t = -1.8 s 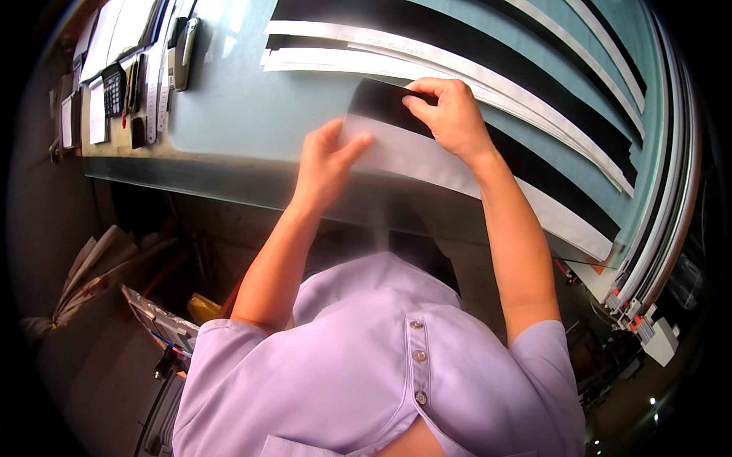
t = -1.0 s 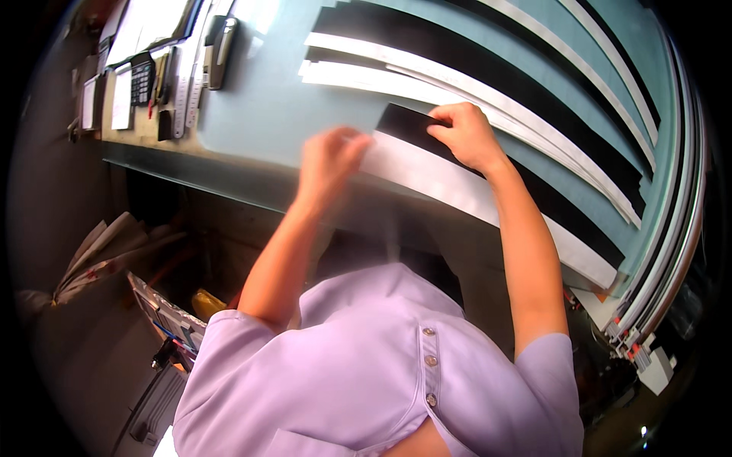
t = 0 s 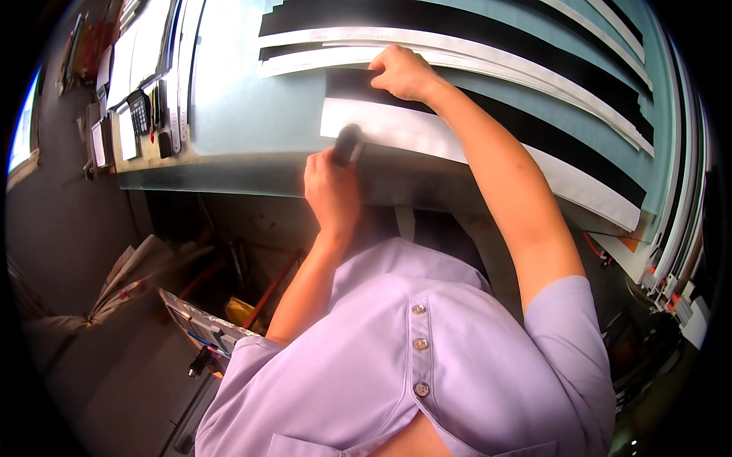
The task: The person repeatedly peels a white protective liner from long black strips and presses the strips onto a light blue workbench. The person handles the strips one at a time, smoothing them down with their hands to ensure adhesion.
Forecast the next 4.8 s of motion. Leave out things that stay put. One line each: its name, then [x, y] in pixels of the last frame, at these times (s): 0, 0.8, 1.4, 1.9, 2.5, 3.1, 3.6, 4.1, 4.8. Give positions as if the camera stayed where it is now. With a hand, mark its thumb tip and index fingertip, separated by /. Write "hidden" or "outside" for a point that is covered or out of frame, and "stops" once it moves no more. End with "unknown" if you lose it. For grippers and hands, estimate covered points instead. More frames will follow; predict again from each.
black and silver stapler: [347, 146] [254, 138] [201, 137] stops
bundle of black and white strips: [492, 139] [492, 135] [461, 106] [393, 95] [371, 11] [376, 34] [387, 44] [390, 50] [391, 52]
left hand: [349, 163]/[336, 151] [348, 98]/[311, 68] [312, 128]/[302, 105] [269, 101]/[274, 90] [386, 119]/[383, 115] [404, 126]/[399, 115] [396, 123]/[398, 113] [396, 125]/[399, 113] [398, 130]/[403, 119]
right hand: [379, 82]/[370, 74] [380, 86]/[369, 80] [325, 55]/[322, 50] [555, 146]/[563, 138] [431, 100]/[432, 94] [441, 140]/[454, 107] [425, 152]/[438, 96] [427, 155]/[439, 99] [422, 160]/[427, 104]

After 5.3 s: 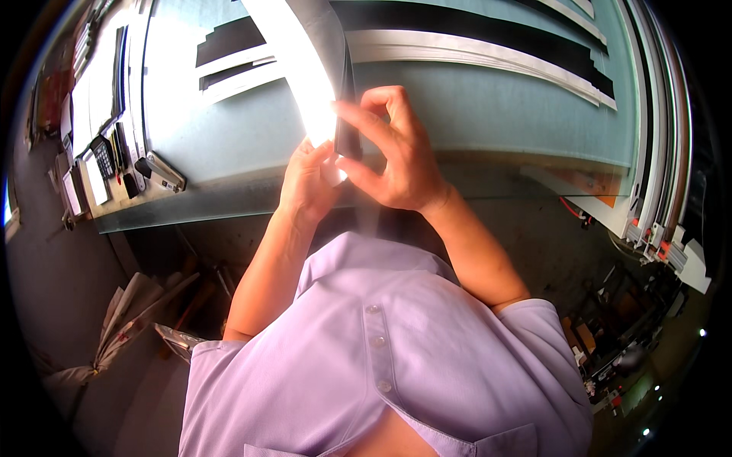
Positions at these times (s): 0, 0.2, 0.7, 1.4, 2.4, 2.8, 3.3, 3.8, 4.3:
bundle of black and white strips: [309, 63] [308, 64] [317, 67] [317, 69] [320, 77] [321, 76] [323, 74] [319, 66] [289, 11]
left hand: [331, 135]/[339, 122] [331, 134]/[339, 124] [347, 139]/[346, 131] [347, 141]/[345, 133] [339, 140]/[345, 133] [341, 140]/[347, 134] [343, 139]/[350, 133] [352, 144]/[351, 137] [349, 137]/[349, 133]
right hand: [342, 163]/[334, 107] [340, 164]/[332, 109] [392, 134]/[396, 114] [391, 133]/[389, 126] [363, 164]/[367, 121] [366, 166]/[366, 124] [371, 165]/[375, 120] [400, 132]/[402, 126] [398, 128]/[396, 125]

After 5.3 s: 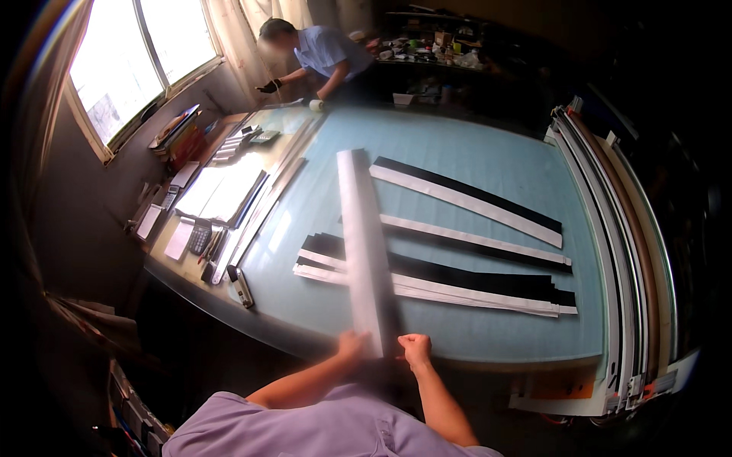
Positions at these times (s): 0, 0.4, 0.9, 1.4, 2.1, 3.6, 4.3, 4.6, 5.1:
black and silver stapler: [240, 287] [240, 287] [240, 287] [237, 280] [335, 336] [325, 335] [379, 300] [374, 302] [365, 306]
bundle of black and white strips: [366, 246] [362, 247] [362, 250] [361, 254] [362, 265] [361, 265] [392, 312] stops
left hand: [367, 333]/[366, 332] [366, 334]/[365, 332] [366, 336]/[366, 336] [254, 287]/[230, 278] [316, 345]/[320, 334] [360, 313]/[351, 322] [373, 286]/[368, 290] [367, 283]/[363, 278] [357, 315]/[349, 307]
right hand: [398, 336]/[397, 339] [397, 337]/[396, 339] [395, 344]/[397, 345] [396, 345]/[397, 347] [397, 344]/[397, 347] [398, 348]/[402, 358] [460, 406]/[471, 413] [454, 408]/[456, 412] [457, 407]/[457, 408]

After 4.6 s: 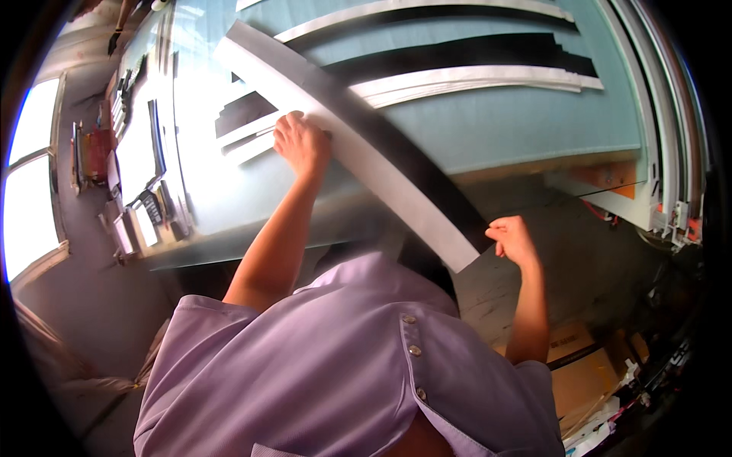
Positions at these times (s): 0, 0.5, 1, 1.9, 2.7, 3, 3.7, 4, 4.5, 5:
black and silver stapler: [321, 145] [317, 153] [193, 194] [193, 214] [180, 166] stops
bundle of black and white strips: [352, 131] [358, 127] [353, 111] outside stops
black strip with white edge: hidden hidden hidden [340, 82] [349, 81] [371, 160] [441, 160] [462, 145] stops
black and white strip: hidden hidden hidden [396, 13] [396, 13] [396, 13] [396, 13] [403, 21] [422, 80] [428, 179]
left hand: [307, 121]/[301, 117] [321, 160]/[308, 156] [205, 195]/[190, 197] [288, 168]/[259, 157] [183, 172]/[171, 179] [294, 183]/[285, 158] [391, 181]/[380, 151] [384, 175]/[366, 151] [475, 154]/[470, 113] [557, 160]/[548, 162]
right hand: [485, 231]/[489, 236] [488, 230]/[489, 228] [487, 234]/[491, 233] [507, 3]/[509, 7] [397, 82]/[397, 82] [415, 181]/[412, 174] [569, 36]/[568, 38] [561, 29]/[561, 32] [581, 108]/[584, 109] [584, 148]/[582, 142]

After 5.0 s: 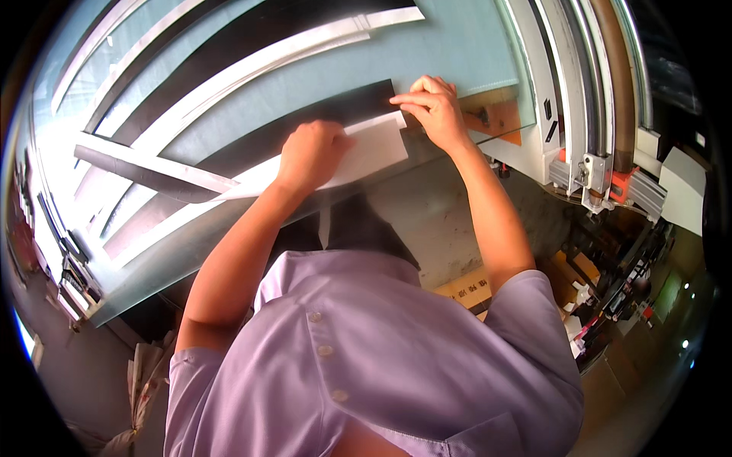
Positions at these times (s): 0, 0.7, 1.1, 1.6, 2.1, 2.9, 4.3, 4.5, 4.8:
black and white strip: [246, 186] [247, 186] [248, 185] [236, 190] [238, 188] [241, 191] [231, 209] stops
left hand: [347, 142]/[337, 147] [353, 131]/[343, 136] [356, 131]/[340, 137] [295, 151]/[284, 159] [297, 147]/[286, 157] [303, 146]/[290, 157] [140, 256]/[139, 262] stops
right hand: [403, 106]/[396, 101] [400, 107]/[391, 101] [394, 109]/[394, 106] [399, 110]/[399, 106] [400, 110]/[401, 103] [392, 133]/[397, 101] [323, 92]/[331, 58] stops

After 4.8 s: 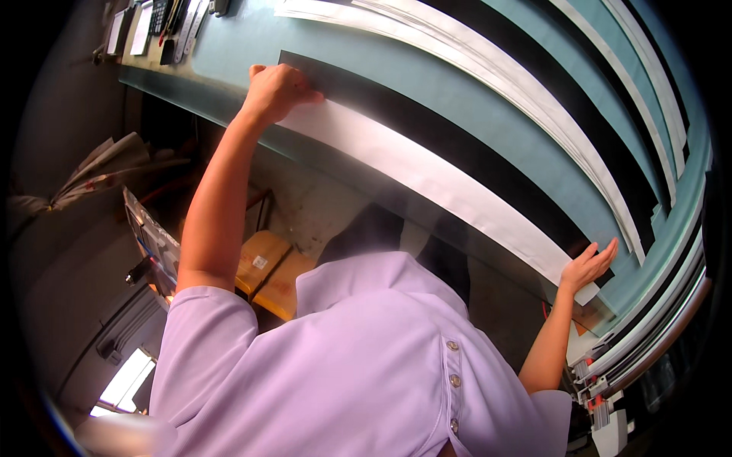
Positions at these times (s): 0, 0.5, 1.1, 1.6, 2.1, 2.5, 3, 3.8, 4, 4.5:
black strip with white edge: hidden hidden [510, 75] [510, 75] [524, 85] [514, 163] [480, 182] [503, 186] stops
black and white strip: hidden hidden hidden [572, 38] [572, 38] [572, 38] [567, 40] [498, 108] [450, 165] [449, 170]
left hand: [318, 94]/[299, 98] [360, 94]/[369, 73] [331, 59]/[305, 19] [289, 39]/[260, 13] [456, 142]/[478, 108] [498, 147]/[516, 137] [457, 184]/[488, 171] [557, 265]/[587, 237] [552, 284]/[554, 279] [565, 263]/[557, 256]
right hand: [597, 241]/[616, 236] [571, 218]/[590, 205] [592, 247]/[616, 246] [611, 269]/[627, 273] [596, 187]/[600, 181] [578, 248]/[581, 246] [662, 194]/[665, 188] [589, 289]/[589, 293] [584, 295]/[579, 288] [590, 276]/[590, 270]

